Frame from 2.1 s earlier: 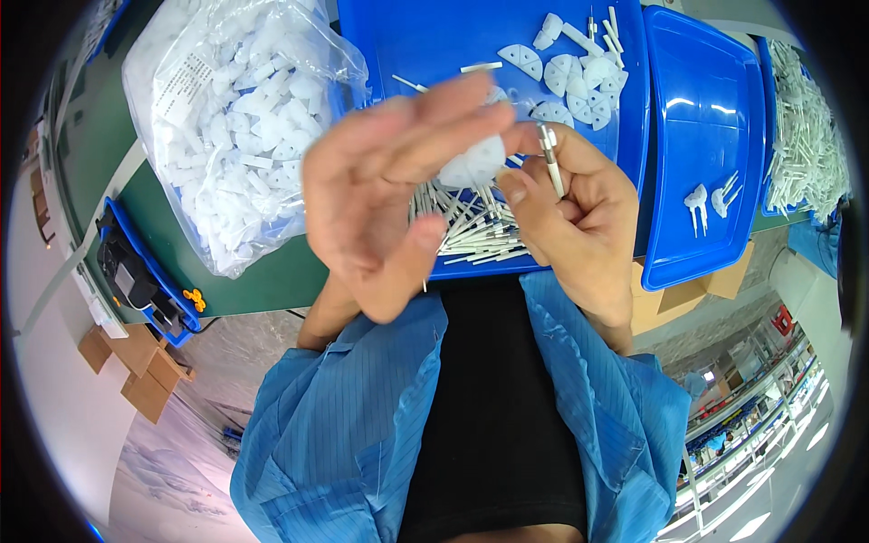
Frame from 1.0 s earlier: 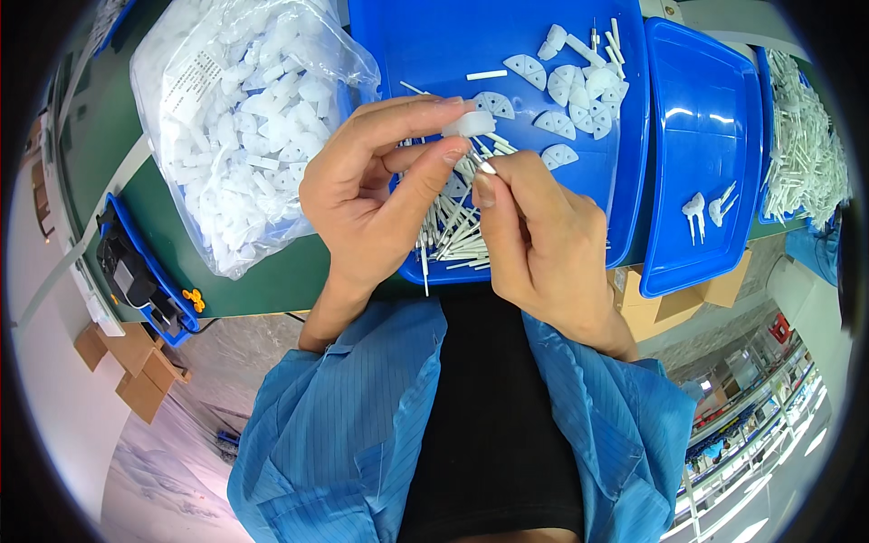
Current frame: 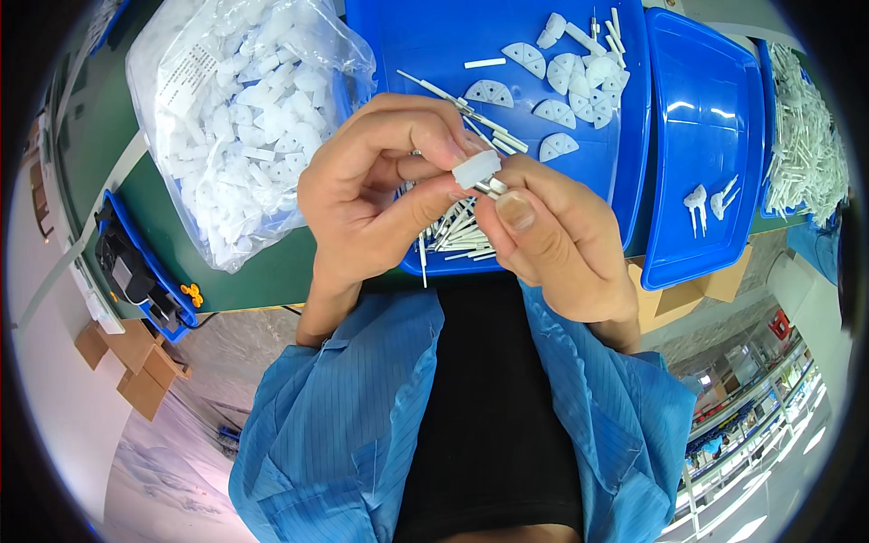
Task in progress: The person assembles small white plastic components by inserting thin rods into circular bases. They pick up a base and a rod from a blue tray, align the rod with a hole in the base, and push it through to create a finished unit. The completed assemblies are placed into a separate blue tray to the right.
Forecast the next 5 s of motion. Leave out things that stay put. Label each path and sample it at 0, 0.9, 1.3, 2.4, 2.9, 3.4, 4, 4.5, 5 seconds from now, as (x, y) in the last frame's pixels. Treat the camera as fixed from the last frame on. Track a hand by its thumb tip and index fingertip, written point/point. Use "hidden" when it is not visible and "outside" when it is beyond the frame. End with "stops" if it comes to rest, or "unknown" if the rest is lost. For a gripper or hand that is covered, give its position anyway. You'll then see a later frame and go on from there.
white semicircular plastic base: (477, 168) (493, 180) (489, 166) (382, 106) (407, 102) (418, 113) (437, 132) (453, 138) (454, 139)
thin white metal-tipped rod: (497, 189) (507, 202) (475, 197) (378, 186) (420, 186) (438, 198) (450, 202) (444, 174) (461, 227)
thin white metal-tipped rod: hidden hidden hidden (552, 183) (454, 142) (499, 177) (497, 190) (499, 182) (473, 160)
left hand: (463, 180)/(443, 150) (495, 229)/(470, 154) (491, 221)/(464, 184) (338, 111)/(355, 83) (355, 122)/(371, 86) (384, 139)/(379, 97) (407, 155)/(400, 117) (449, 188)/(412, 133) (433, 184)/(407, 136)
right hand: (485, 219)/(483, 210) (492, 204)/(495, 174) (498, 216)/(496, 180) (492, 170)/(513, 147) (458, 167)/(454, 139) (453, 170)/(479, 160) (463, 189)/(475, 185) (458, 182)/(473, 167) (449, 188)/(456, 166)

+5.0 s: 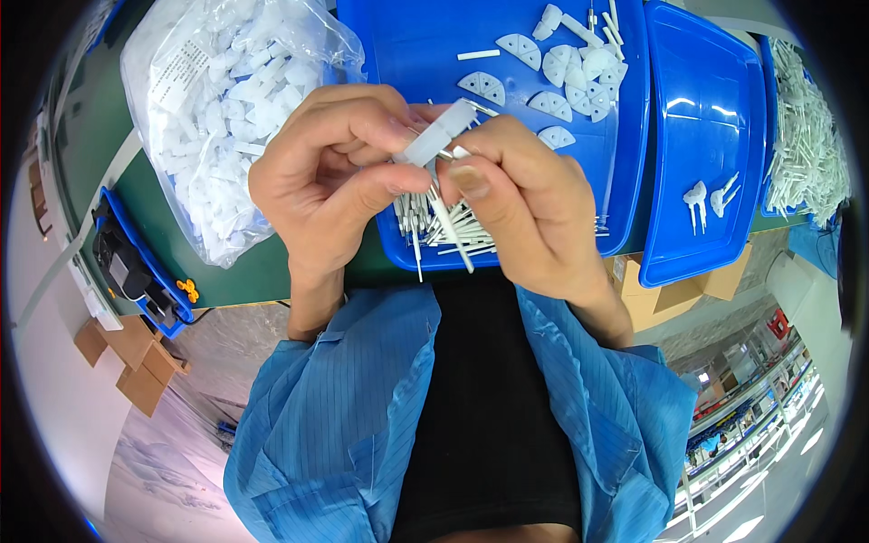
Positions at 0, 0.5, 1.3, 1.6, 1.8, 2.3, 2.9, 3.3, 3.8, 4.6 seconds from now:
white semicircular plastic base: (439, 133) (461, 181) (483, 165) (475, 146) (472, 152) (472, 163) (472, 155) (469, 128) (470, 105) (468, 116)
thin white metal-tipped rod: (447, 223) hidden hidden hidden hidden hidden (422, 162) (418, 150) hidden hidden
thin white metal-tipped rod: (459, 153) hidden hidden hidden hidden hidden (422, 157) (418, 142) hidden hidden
left hand: (419, 179)/(390, 131) (454, 224)/(425, 169) (465, 184)/(450, 163) (455, 168)/(425, 103) (457, 171)/(435, 113) (452, 174)/(431, 118) (448, 169)/(430, 115) (445, 151)/(432, 103) (432, 127)/(443, 104) (442, 133)/(437, 117)
right hand: (434, 183)/(442, 160) (462, 205)/(462, 178) (472, 175)/(478, 161) (498, 152)/(502, 103) (486, 180)/(487, 114) (502, 186)/(485, 128) (510, 165)/(486, 123) (505, 157)/(498, 123) (466, 153)/(480, 134) (439, 266)/(458, 252)

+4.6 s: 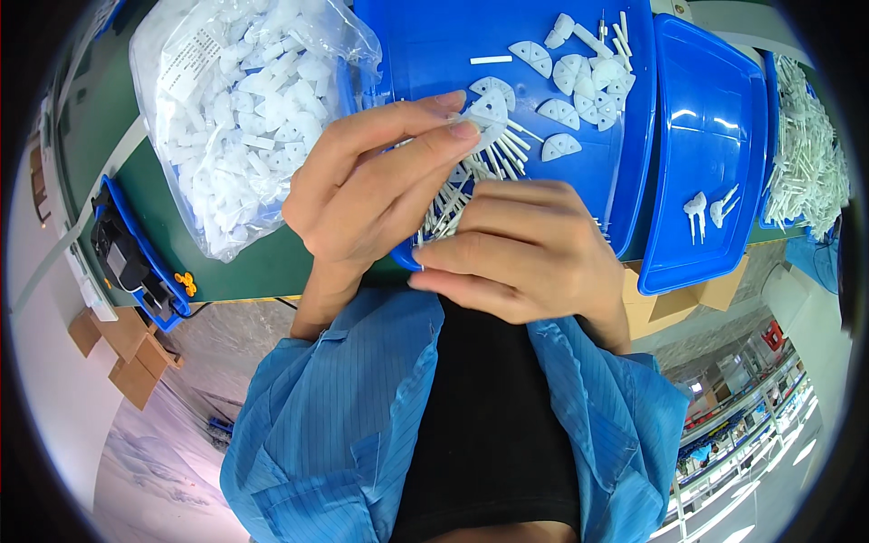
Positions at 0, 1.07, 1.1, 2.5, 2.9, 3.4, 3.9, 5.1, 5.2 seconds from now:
white semicircular plastic base: (485, 119) (358, 70) (367, 69) (462, 108) (445, 141) (463, 154) (491, 169) (687, 190) (687, 190)
white semicircular plastic base: (496, 90) (496, 90) (496, 90) (496, 90) (496, 90) (496, 90) (496, 90) (404, 76) (440, 81)
thin white metal-tipped rod: hidden (379, 159) (381, 159) (455, 173) (440, 200) hidden hidden (684, 158) (684, 158)
thin white metal-tipped rod: hidden (383, 141) (386, 142) (465, 168) (450, 204) hidden hidden hidden hidden
thin white metal-tipped rod: hidden hidden hidden (510, 170) (470, 152) hidden hidden (696, 158) (696, 158)
left hand: (457, 135)/(456, 119) (326, 101)/(334, 45) (332, 99)/(340, 45) (433, 132)/(425, 88) (442, 163)/(425, 120) (461, 184)/(433, 120) (479, 192)/(459, 165) (421, 95)/(419, 41) (439, 108)/(422, 48)
right hand: (447, 268)/(467, 254) (525, 158)/(529, 147) (523, 160)/(529, 149) (474, 163)/(487, 147) (464, 180)/(466, 164) (446, 174)/(461, 148) (471, 183)/(474, 149) (467, 163)/(464, 141) (472, 160)/(477, 146)

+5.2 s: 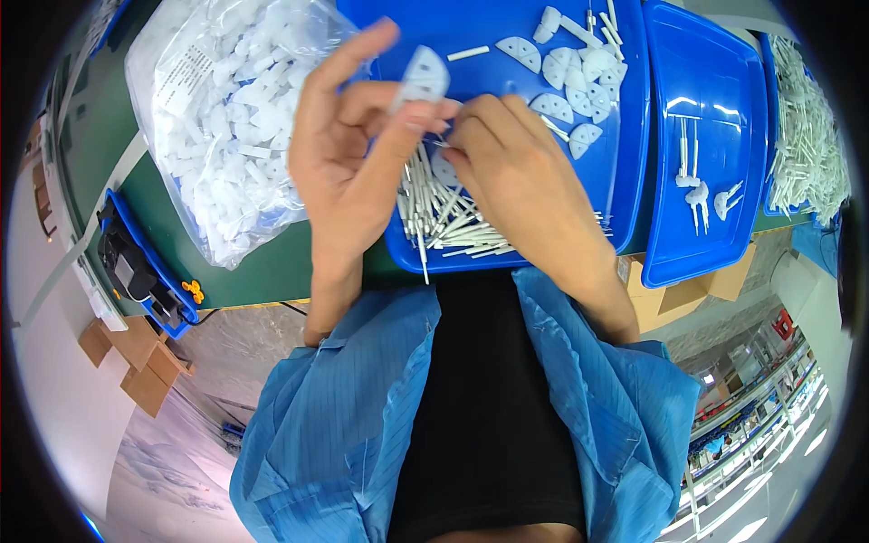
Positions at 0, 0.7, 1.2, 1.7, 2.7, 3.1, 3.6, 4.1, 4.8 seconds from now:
white semicircular plastic base: (422, 81) (431, 153) (442, 95) (441, 99) (444, 138) (459, 145) (466, 149) (391, 113) (415, 101)
thin white metal-tipped rod: hidden (524, 153) (479, 133) (481, 144) (469, 149) (480, 168) (520, 183) (433, 161) (424, 168)
left hand: (424, 108)/(404, 50) (455, 179)/(408, 103) (429, 119)/(415, 72) (429, 127)/(412, 93) (434, 153)/(421, 126) (453, 177)/(419, 126) (466, 185)/(447, 161) (406, 141)/(368, 100) (386, 119)/(389, 77)
right hand: (466, 158)/(469, 144) (467, 171)/(458, 145) (470, 154)/(483, 139) (458, 147)/(477, 135) (461, 168)/(464, 163) (456, 185)/(461, 168) (467, 188)/(467, 176) (515, 171)/(492, 151) (479, 156)/(484, 121)

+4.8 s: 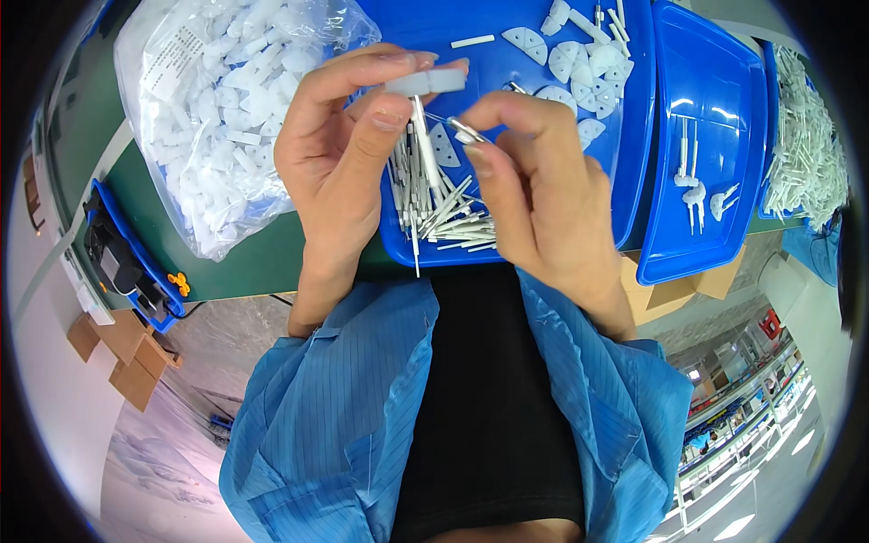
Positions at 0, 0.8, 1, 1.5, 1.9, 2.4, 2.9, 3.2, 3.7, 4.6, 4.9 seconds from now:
white semicircular plastic base: (425, 83) (452, 114) (450, 127) (488, 166) (493, 146) (465, 141) (436, 84) (445, 91) (456, 121) (475, 182) (471, 185)
thin white metal-tipped rod: (428, 156) (447, 154) (447, 201) hidden hidden hidden (421, 163) (431, 177) (439, 188) hidden hidden
thin white metal-tipped rod: (471, 133) (477, 137) (468, 143) (474, 163) (479, 179) (485, 200) (444, 157) (458, 168) (468, 183) (468, 246) hidden
thin white metal-tipped rod: hidden hidden hidden hidden hidden hidden (522, 142) (503, 118) (514, 167) (487, 196) hidden
left hand: (389, 102)/(394, 58) (434, 152)/(412, 103) (430, 153)/(405, 108) (479, 200)/(449, 144) (478, 186)/(463, 143) (462, 170)/(447, 124) (393, 106)/(398, 72) (404, 111)/(402, 74) (441, 143)/(430, 102) (467, 215)/(443, 166) (481, 222)/(455, 150)
right hand: (484, 146)/(491, 110) (465, 157)/(464, 130) (455, 171)/(449, 154) (452, 186)/(471, 153) (500, 182)/(493, 158) (522, 189)/(507, 165) (520, 158)/(523, 127) (487, 142)/(492, 119) (483, 155)/(491, 141) (450, 197)/(477, 176) (471, 193)/(480, 157)

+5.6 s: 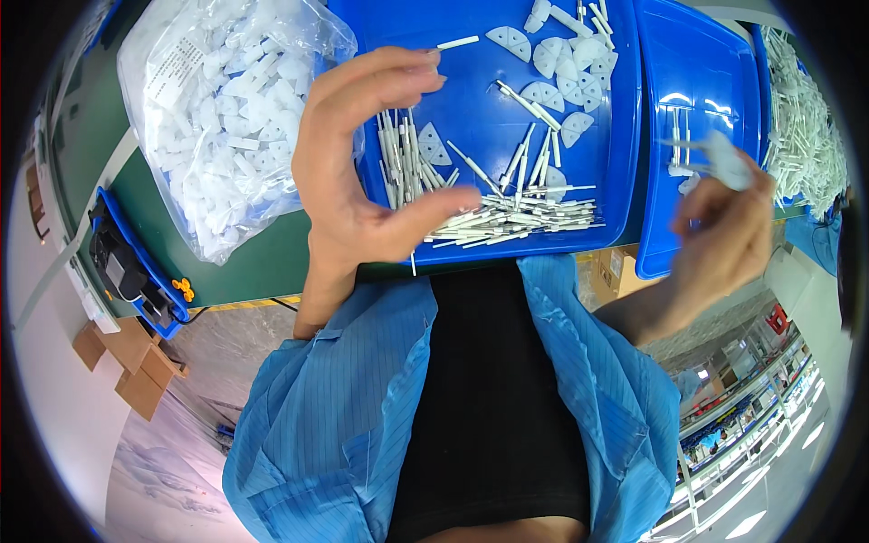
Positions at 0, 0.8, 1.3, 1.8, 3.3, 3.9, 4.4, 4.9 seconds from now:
white semicircular plastic base: (509, 42) (466, 85) (435, 119) (411, 99) (432, 142) (438, 148) (448, 154) (445, 156)
thin white metal-tipped rod: (683, 144) (705, 171) stops
thin white metal-tipped rod: hidden hidden (563, 137) (663, 106) (452, 155) (453, 174) (464, 176) (460, 173)
left hand: (468, 160)/(418, 73) (478, 103)/(522, 57) (414, 114)/(432, 86) (403, 123)/(393, 64) (415, 148)/(402, 120) (417, 175)/(373, 131) (474, 199)/(435, 126) (456, 182)/(428, 132)
right hand: (755, 180)/(714, 138) (562, 187)/(552, 164) (549, 138)/(563, 116) (682, 87)/(671, 58) (450, 179)/(441, 162) (433, 191)/(441, 171) (459, 189)/(461, 161) (458, 187)/(457, 161)

